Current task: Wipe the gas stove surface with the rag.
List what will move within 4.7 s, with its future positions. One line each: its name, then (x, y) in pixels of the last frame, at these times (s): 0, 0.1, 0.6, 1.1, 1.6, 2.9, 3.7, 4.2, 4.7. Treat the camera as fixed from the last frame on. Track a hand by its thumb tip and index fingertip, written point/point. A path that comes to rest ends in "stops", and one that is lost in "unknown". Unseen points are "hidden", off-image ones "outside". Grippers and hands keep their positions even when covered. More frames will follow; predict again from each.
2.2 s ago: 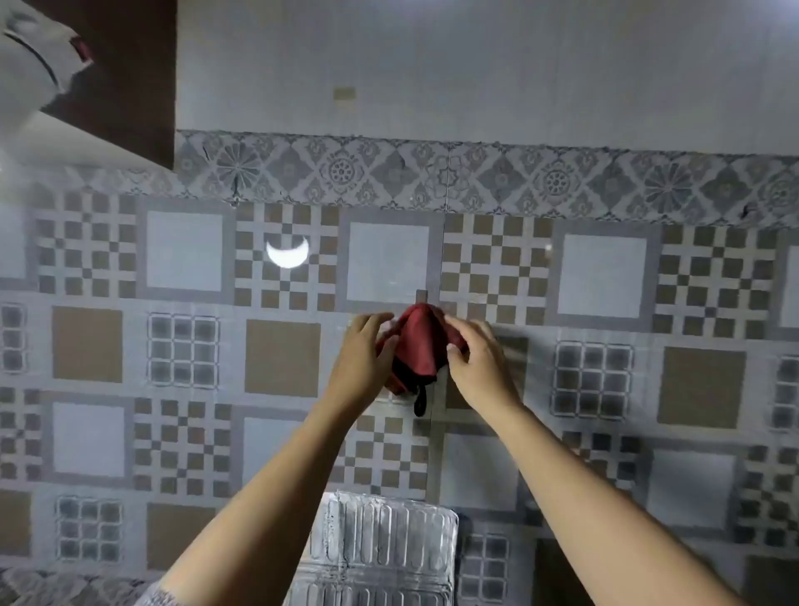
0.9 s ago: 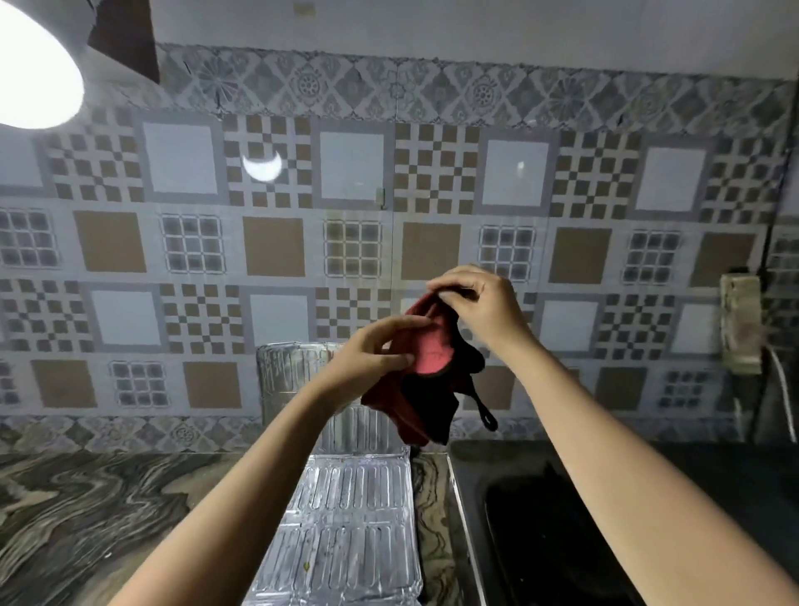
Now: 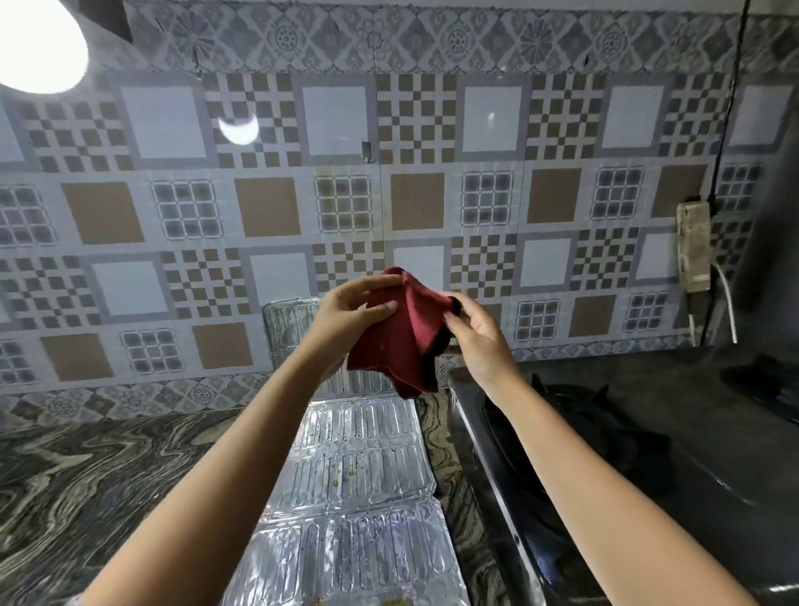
red rag with black trim: (402, 332) (401, 345) (458, 341) (572, 315) (560, 326) (485, 382) (474, 392) (488, 378) (461, 383)
left hand: (398, 305)/(403, 279) (388, 320)/(396, 294) (445, 331)/(455, 289) (554, 309)/(550, 270) (544, 317)/(540, 282) (479, 390)/(455, 370) (474, 394)/(452, 386) (471, 401)/(457, 380) (474, 397)/(456, 378)
right hand: (442, 311)/(429, 296) (454, 314)/(437, 301) (505, 313)/(499, 289) (615, 297)/(596, 274) (572, 299)/(566, 283) (483, 367)/(462, 352) (455, 379)/(437, 373) (468, 360)/(464, 354) (445, 374)/(428, 367)

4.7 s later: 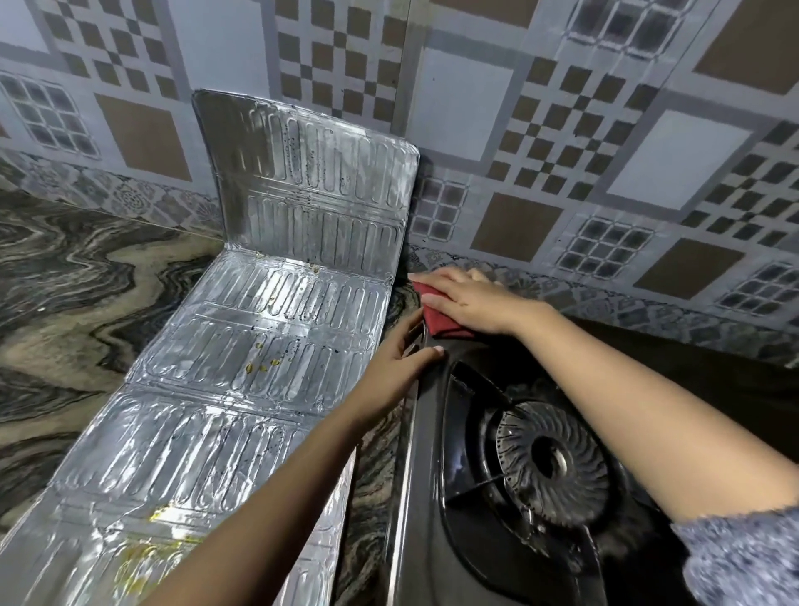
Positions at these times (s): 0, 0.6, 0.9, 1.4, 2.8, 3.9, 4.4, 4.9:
red rag with black trim: (443, 314) (530, 328) (615, 352) (762, 388) outside (762, 404) (695, 425) (774, 423)
left hand: (444, 351)/(436, 307) (484, 322)/(440, 290) (534, 315)/(509, 307) (696, 359)/(670, 340) (790, 389)/(762, 359) (641, 372)/(628, 333) (610, 366)/(604, 326) (667, 379)/(660, 344)
right hand: (423, 295)/(407, 273) (514, 320)/(491, 290) (599, 341)/(578, 308) (739, 374)/(713, 336) outside (728, 392)/(713, 351) (670, 427)/(654, 380) (746, 410)/(739, 373)

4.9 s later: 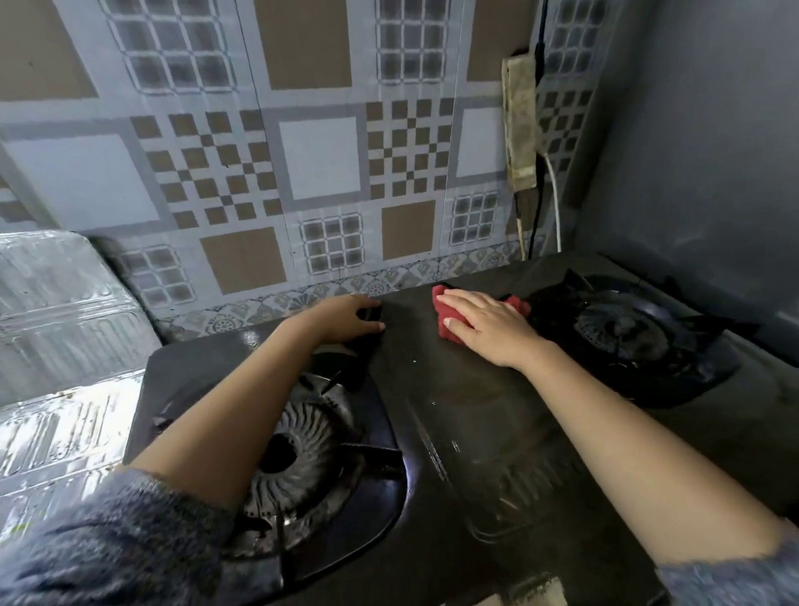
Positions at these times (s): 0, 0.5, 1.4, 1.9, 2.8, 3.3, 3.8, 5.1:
red rag with black trim: (469, 316) (511, 348) (439, 368) (556, 387) (590, 451) (683, 474) (717, 459) outside
left hand: (387, 325)/(382, 299) (392, 351)/(400, 311) (382, 358)/(382, 309) (457, 374)/(462, 334) (499, 405)/(502, 360) (527, 407)/(515, 363) (582, 388)/(547, 364) outside/(516, 549)
right hand: (445, 317)/(438, 292) (474, 337)/(498, 304) (436, 381)/(406, 349) (527, 385)/(535, 348) (583, 461)/(554, 413) (643, 462)/(653, 417) (714, 467)/(667, 417) outside/(766, 419)

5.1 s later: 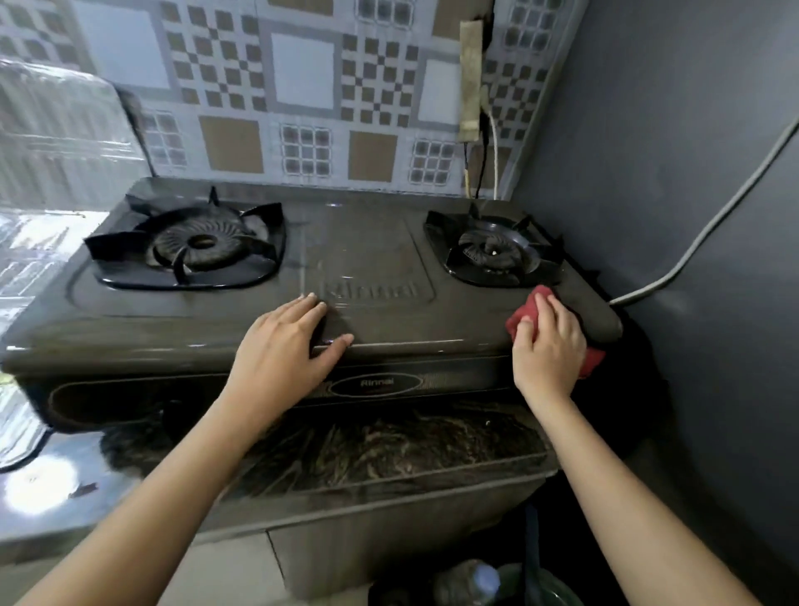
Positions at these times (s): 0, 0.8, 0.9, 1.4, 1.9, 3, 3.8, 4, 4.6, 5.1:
red rag with black trim: (544, 327) (417, 272) (409, 263) (362, 253) (339, 291) (251, 342) (45, 319) (28, 339) (216, 339) (350, 340)
left hand: (352, 336)/(323, 310) (147, 366)/outside (138, 366)/outside (123, 368)/outside (122, 369)/outside (107, 388)/outside (111, 395)/(18, 382) (102, 399)/(24, 387) (110, 402)/(31, 389) (104, 407)/(34, 390)
right hand: (530, 319)/(538, 302) (391, 271)/(392, 246) (381, 258)/(385, 234) (334, 256)/(328, 233) (314, 303)/(298, 270) (214, 373)/(203, 315) outside outside (208, 387)/(162, 337) (350, 378)/(306, 329)

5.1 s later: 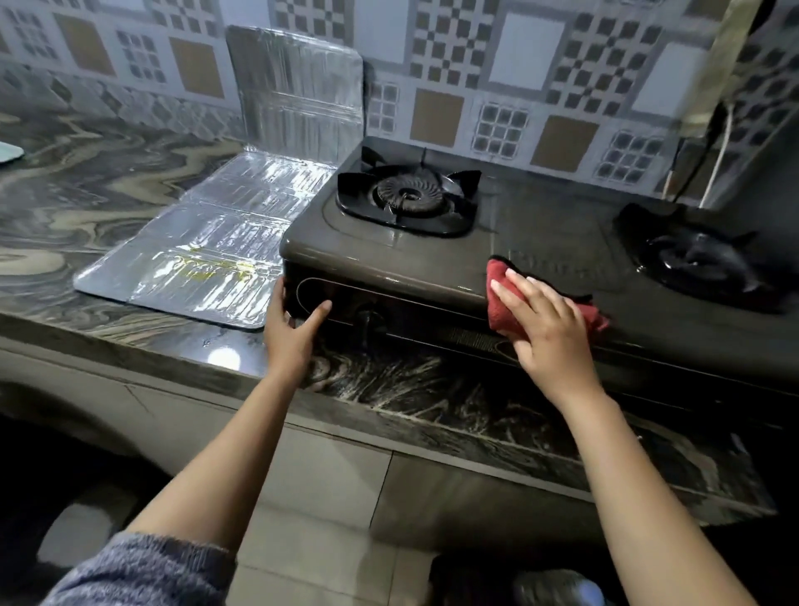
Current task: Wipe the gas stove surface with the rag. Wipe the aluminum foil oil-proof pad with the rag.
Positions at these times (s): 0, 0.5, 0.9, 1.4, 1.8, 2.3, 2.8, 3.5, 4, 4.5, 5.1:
red rag with black trim: (534, 304) (482, 297) (248, 251) (257, 242) (282, 244) (212, 229) (178, 243) (190, 328) (138, 321) (76, 317) (99, 347)
aluminum foil oil-proof pad: (243, 210) (243, 210) (243, 210) (243, 210) (243, 172) (231, 172) (207, 174) (177, 201) (159, 204) stops
left hand: (328, 303)/(286, 277) (248, 291)/(246, 268) (108, 277)/(114, 254) (122, 257)/(125, 238) (126, 250)/(133, 230) (113, 253)/(126, 236) (92, 269)/(100, 247) (33, 305)/(64, 278) (5, 310)/(48, 282) (19, 307)/(45, 281) (20, 309)/(44, 280)
right hand: (521, 340)/(498, 283) (463, 294)/(468, 252) (247, 242)/(249, 203) (252, 228)/(260, 209) (261, 235)/(280, 220) (181, 222)/(196, 207) (156, 252)/(165, 244) (166, 310)/(200, 298) (109, 303)/(141, 288) (33, 316)/(56, 291) (77, 377)/(72, 340)

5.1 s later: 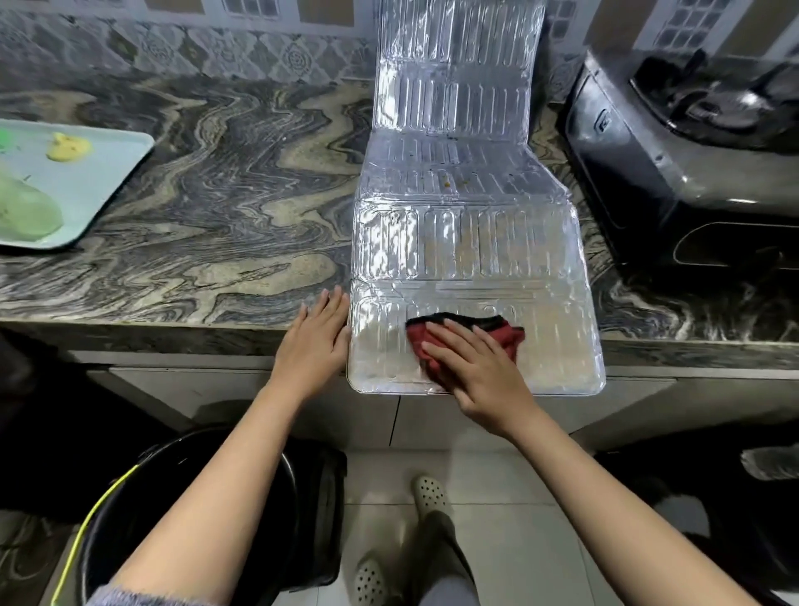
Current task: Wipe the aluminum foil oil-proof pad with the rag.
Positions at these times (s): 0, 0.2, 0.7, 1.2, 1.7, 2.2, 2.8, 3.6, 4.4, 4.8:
red rag with black trim: (462, 344) (517, 347) (564, 334) (555, 287) (526, 251) (518, 251) (477, 273) (518, 280) (379, 289) (366, 241)
aluminum foil oil-proof pad: (457, 175) (459, 176) (456, 169) (451, 172) (427, 208) (423, 215) (438, 229) (434, 241) (428, 236) (438, 232)
left hand: (348, 323)/(346, 287) (348, 322)/(346, 286) (397, 273)/(386, 240) (422, 300)/(408, 266) (416, 389)/(408, 349) (379, 263)/(355, 242) (392, 293)/(358, 263) (383, 310)/(329, 267) (334, 310)/(328, 290) (337, 309)/(327, 285)
right hand: (449, 379)/(427, 343) (497, 369)/(484, 331) (537, 333)/(539, 305) (534, 269)/(538, 251) (504, 226)/(512, 215) (492, 245)/(499, 234) (441, 270)/(444, 250) (495, 260)/(506, 246) (349, 294)/(333, 276) (337, 242)/(327, 223)

